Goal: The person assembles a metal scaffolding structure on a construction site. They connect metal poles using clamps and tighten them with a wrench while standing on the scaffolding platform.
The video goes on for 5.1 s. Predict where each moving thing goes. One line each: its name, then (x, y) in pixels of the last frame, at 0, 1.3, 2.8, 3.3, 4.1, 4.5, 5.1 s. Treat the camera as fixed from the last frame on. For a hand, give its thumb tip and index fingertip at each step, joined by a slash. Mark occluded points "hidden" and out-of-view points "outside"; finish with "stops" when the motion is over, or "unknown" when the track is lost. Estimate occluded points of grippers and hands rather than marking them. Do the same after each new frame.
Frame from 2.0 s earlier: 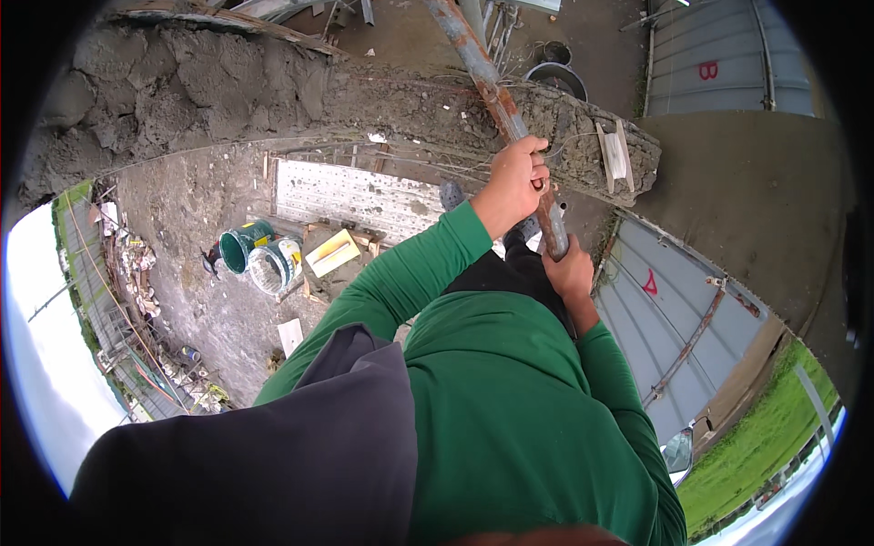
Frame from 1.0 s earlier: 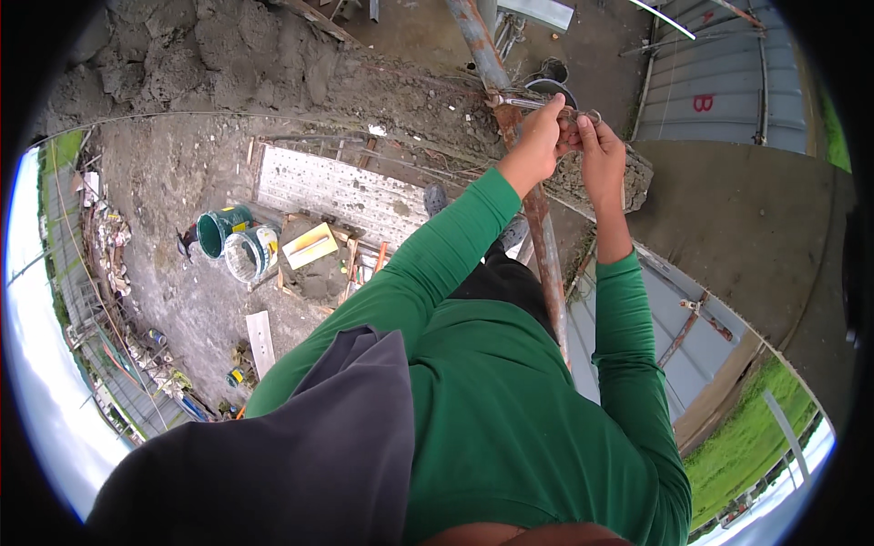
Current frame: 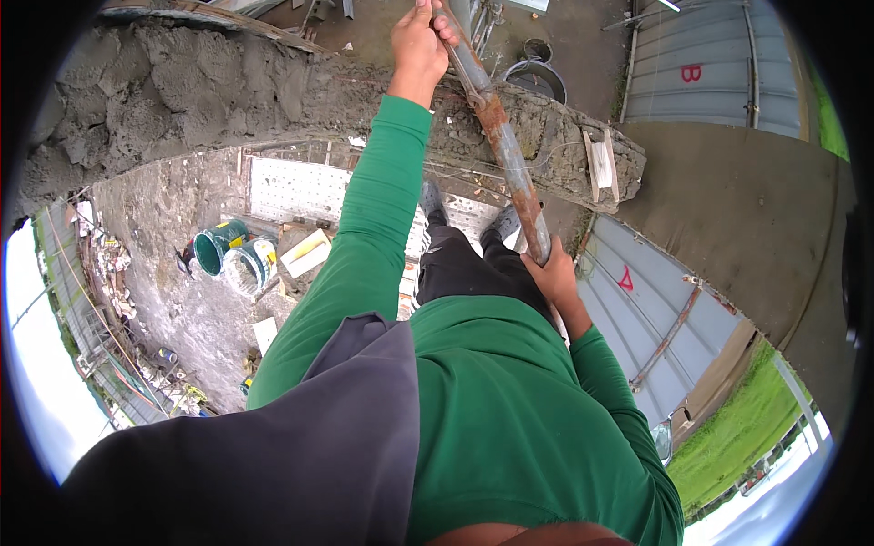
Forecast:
silver wrench: (452, 57) (508, 155) (430, 74) (463, 145) (446, 79) (534, 180) (455, 111)
thin tie wire: (478, 97) (478, 97) (478, 97) (478, 97) (478, 97) (478, 97) (503, 80)
left hand: outside/(438, 6) (503, 139)/(513, 158) (430, 50)/(401, 40) (469, 163)/(454, 180) (429, 75)/(411, 68) (523, 186)/(515, 190) (511, 138)/(473, 141)
right hand: (522, 257)/(548, 237) (522, 253)/(545, 229) (522, 254)/(544, 229) (524, 256)/(542, 230) (527, 255)/(546, 227) (525, 253)/(548, 230) (516, 52)/(527, 66)

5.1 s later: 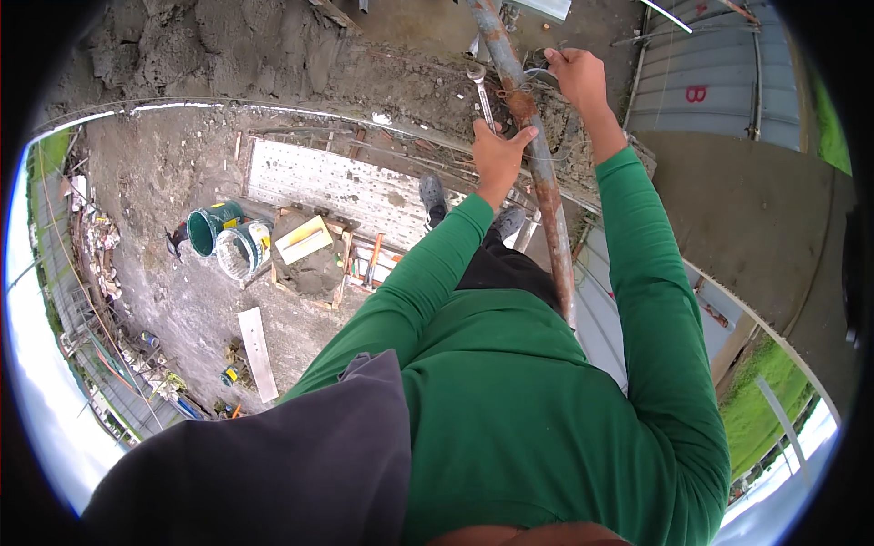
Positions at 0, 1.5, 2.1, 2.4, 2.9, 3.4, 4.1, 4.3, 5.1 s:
silver wrench: (483, 100) (489, 100) (487, 100) (497, 97) (488, 91) (492, 90) (491, 92) (512, 78) (462, 64)
thin tie wire: (537, 74) (533, 75) (510, 89) (538, 81) (530, 77) (511, 82) (554, 90) (577, 93) (577, 93)
left hand: (535, 131)/(497, 130) (539, 133)/(499, 128) (538, 133)/(496, 127) (542, 135)/(499, 126) (538, 128)/(496, 120) (543, 129)/(497, 121) (543, 126)/(503, 117) (538, 111)/(511, 101) (470, 83)/(458, 91)
right hand: (547, 51)/(555, 66) (557, 92)/(568, 92) (528, 79)/(533, 76) (555, 64)/(563, 64) (527, 55)/(544, 54) (506, 58)/(515, 71) (585, 77)/(577, 82) (556, 180)/(577, 170) (544, 259)/(554, 248)

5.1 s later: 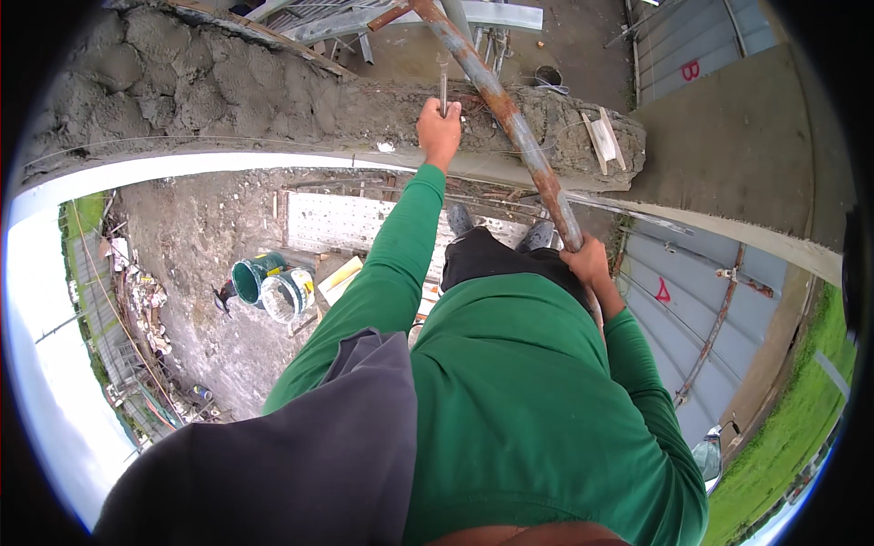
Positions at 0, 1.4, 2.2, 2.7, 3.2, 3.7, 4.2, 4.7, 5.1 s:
silver wrench: (444, 87) (352, 0) (430, 69) (439, 163) (381, 39) (366, 1) outside outside outside
rusty scaffold pole: (505, 112) (488, 118) (492, 104) (482, 90) (487, 86) (494, 86) (486, 79) stops
left hand: (455, 102)/(446, 112) outside/(380, 4) (452, 80)/(460, 84) (451, 177)/(456, 183) (404, 41)/(410, 46) (391, 0)/(388, 5) outside outside outside
right hand: (563, 252)/(573, 242) (568, 296)/(581, 275) (567, 275)/(580, 259) (556, 260)/(570, 241) (561, 257)/(573, 245) (559, 255)/(574, 242) (550, 242)/(567, 232) stops

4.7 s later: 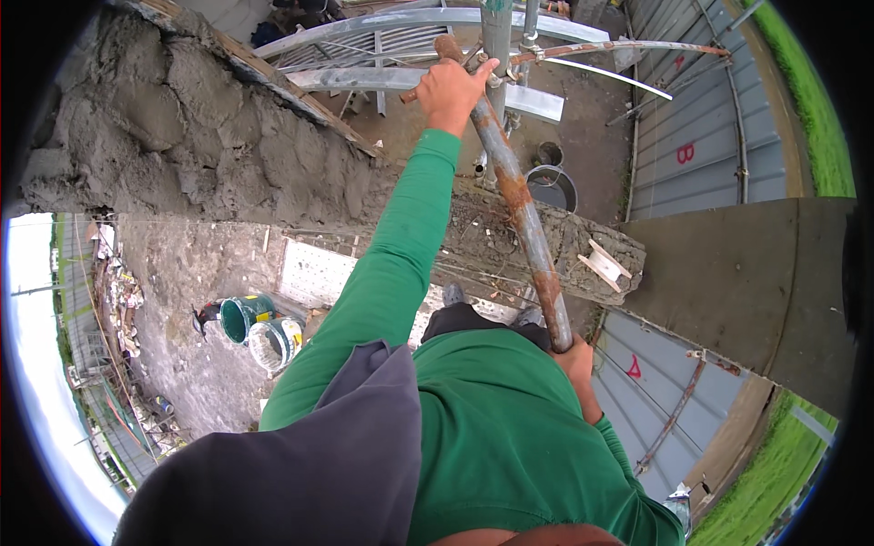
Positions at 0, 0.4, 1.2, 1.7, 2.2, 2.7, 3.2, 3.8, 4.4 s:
silver wrench: (467, 60) (451, 67) (445, 51) (445, 61) (440, 77) (435, 77) (455, 79) stops
metal scaffold clamp: (490, 72) (479, 74) (476, 73) (476, 77) (473, 77) (475, 76) (482, 74) stops
left hand: (497, 66)/(451, 80) (455, 65)/(450, 82) (451, 68)/(448, 76) (445, 74)/(450, 82) (451, 90)/(444, 80) (445, 85)/(440, 86) (455, 89)/(443, 73) stops

